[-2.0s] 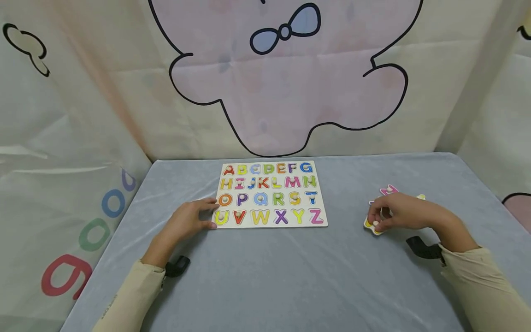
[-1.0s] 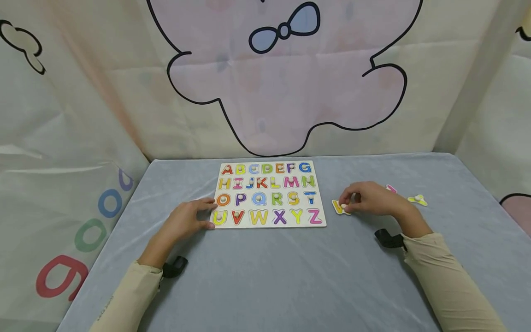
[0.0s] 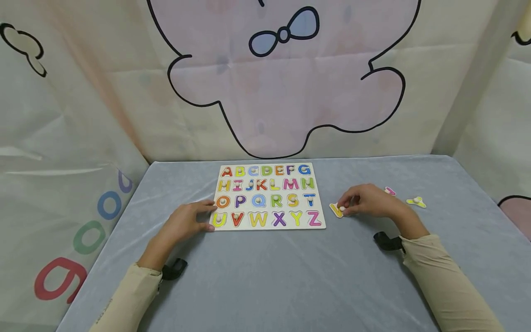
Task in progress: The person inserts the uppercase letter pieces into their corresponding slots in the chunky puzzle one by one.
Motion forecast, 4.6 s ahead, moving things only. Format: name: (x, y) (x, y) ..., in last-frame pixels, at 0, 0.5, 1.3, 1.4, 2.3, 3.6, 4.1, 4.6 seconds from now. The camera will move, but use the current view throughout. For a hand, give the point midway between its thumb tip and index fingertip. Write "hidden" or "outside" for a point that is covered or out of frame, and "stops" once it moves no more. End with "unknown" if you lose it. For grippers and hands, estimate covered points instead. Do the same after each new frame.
yellow letter W puzzle piece: (339, 209) (333, 204) (262, 206) (261, 209) (256, 218) stops
right hand: (346, 212) (340, 207) (267, 209) (266, 212) (261, 219) (345, 173) (392, 203) (380, 209)

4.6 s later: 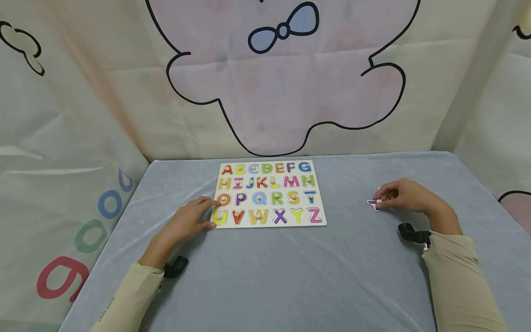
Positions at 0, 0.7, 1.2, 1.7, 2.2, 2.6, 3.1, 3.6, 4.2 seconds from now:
purple letter X puzzle piece: (375, 204) (354, 199) (352, 199) (350, 199) (336, 194) (291, 204) (279, 215) stops
right hand: (380, 205) (360, 199) (358, 201) (358, 200) (340, 194) (295, 205) (282, 218) (292, 208) (376, 174)

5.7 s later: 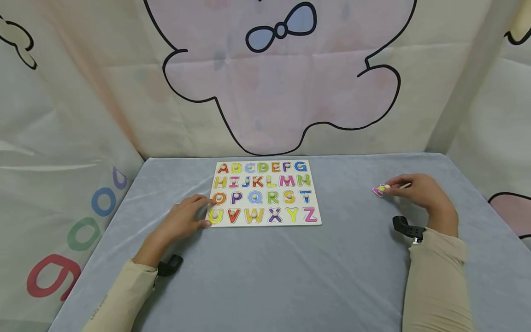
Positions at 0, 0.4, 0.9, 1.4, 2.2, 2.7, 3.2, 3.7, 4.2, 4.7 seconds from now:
yellow letter Y puzzle piece: (383, 188) (348, 191) (341, 195) (338, 193) (313, 197) (291, 214) stops
right hand: (391, 190) (353, 192) (346, 197) (344, 196) (319, 199) (297, 217) (314, 202) (370, 183) (388, 189) (383, 191)

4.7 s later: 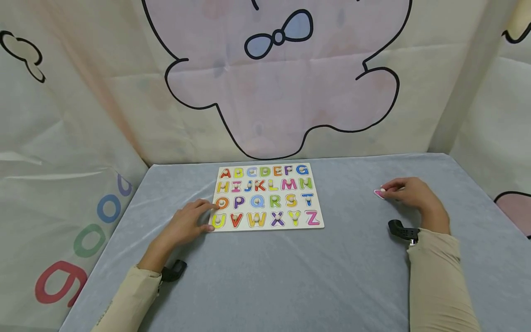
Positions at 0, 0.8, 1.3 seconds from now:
pink letter Z puzzle piece: (382, 193) (339, 196) (337, 197)
right hand: (385, 192) (343, 197) (341, 199)

